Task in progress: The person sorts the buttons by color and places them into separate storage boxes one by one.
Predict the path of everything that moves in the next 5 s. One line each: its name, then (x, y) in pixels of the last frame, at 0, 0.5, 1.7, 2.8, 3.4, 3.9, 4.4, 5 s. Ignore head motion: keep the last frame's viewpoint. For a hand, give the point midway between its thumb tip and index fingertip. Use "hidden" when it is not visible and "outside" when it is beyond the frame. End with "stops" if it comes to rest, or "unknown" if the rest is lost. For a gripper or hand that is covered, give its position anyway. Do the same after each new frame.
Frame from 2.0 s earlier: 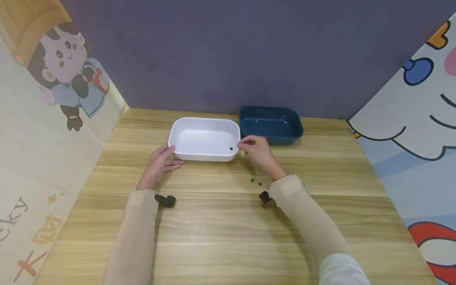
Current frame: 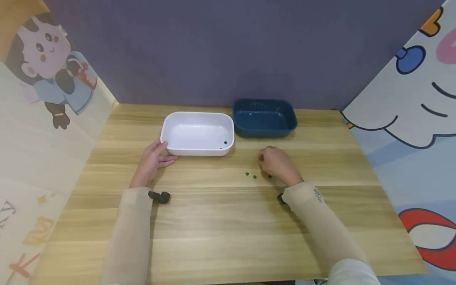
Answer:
green button: hidden hidden (259, 158) (245, 137) (234, 134) (226, 132) (219, 144) (219, 144)
right hand: (263, 161) (264, 161) (265, 162) (247, 137) (237, 132) (228, 132) (229, 130) (237, 135)

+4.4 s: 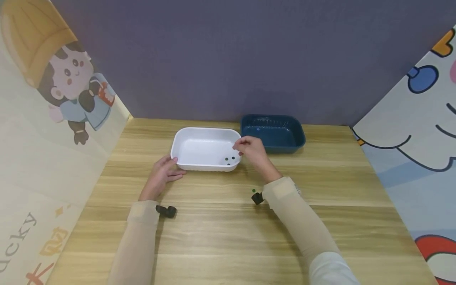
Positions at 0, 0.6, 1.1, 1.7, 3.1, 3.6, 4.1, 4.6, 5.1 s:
green button: (254, 190) (254, 190) (254, 190) (254, 190) (253, 186) (251, 178) (249, 169) (245, 164) (240, 158)
right hand: (237, 145) (244, 150) (250, 167) (258, 188) (258, 187) (254, 179) (251, 171) (247, 166) (242, 161)

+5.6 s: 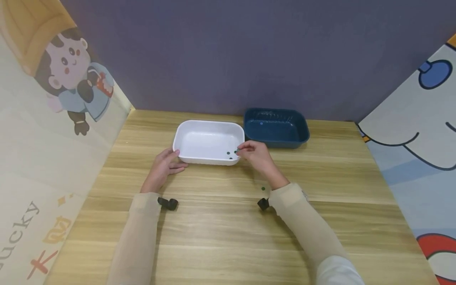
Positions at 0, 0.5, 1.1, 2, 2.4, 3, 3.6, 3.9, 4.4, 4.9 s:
green button: (237, 151) (234, 147) (229, 143) hidden hidden hidden hidden hidden hidden hidden
green button: (263, 188) (263, 188) (263, 188) (263, 188) (263, 188) (263, 188) (263, 187) (263, 185) (261, 179) (258, 173)
right hand: (240, 150) (236, 147) (232, 144) (231, 147) (248, 157) (266, 186) (268, 188) (269, 188) (263, 183) (260, 175)

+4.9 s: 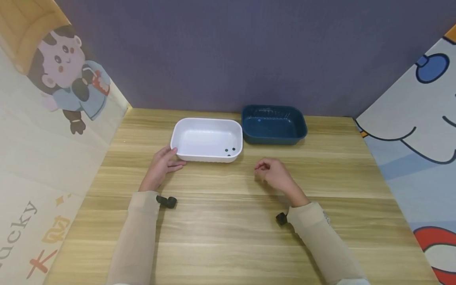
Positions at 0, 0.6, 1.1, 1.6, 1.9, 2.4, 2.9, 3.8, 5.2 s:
green button: (256, 169) (254, 163) (250, 161) (246, 153) (243, 151) (238, 147) (233, 144) (218, 148) (218, 148)
right hand: (257, 172) (256, 164) (253, 161) (247, 154) (244, 152) (241, 148) (235, 145) (226, 140) (241, 148)

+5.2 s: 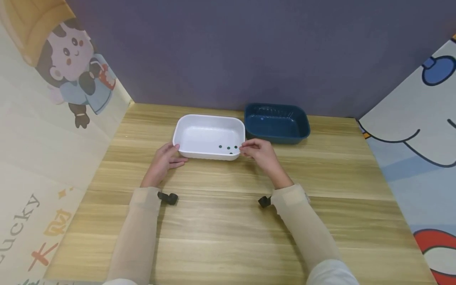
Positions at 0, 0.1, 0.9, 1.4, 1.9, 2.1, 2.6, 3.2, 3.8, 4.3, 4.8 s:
green button: hidden hidden (277, 184) (277, 184) (276, 186) (276, 185) (277, 180) (273, 168) (269, 162) (266, 157) (257, 149)
right hand: (244, 147) (246, 149) (258, 166) (277, 182) (281, 185) (281, 185) (280, 182) (275, 170) (272, 163) (268, 157) (259, 149)

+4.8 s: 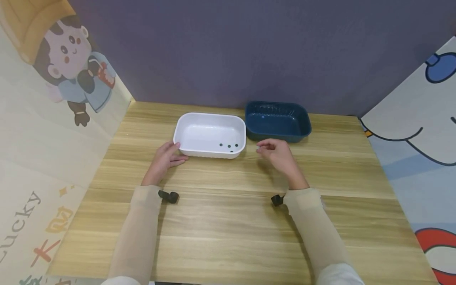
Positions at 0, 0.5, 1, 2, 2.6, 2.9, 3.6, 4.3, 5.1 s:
green button: (257, 147) (245, 141) (238, 138) (232, 140) stops
right hand: (259, 147) (250, 138) (242, 134) (241, 130) (246, 141) (246, 145) (247, 149) (245, 152) (239, 150)

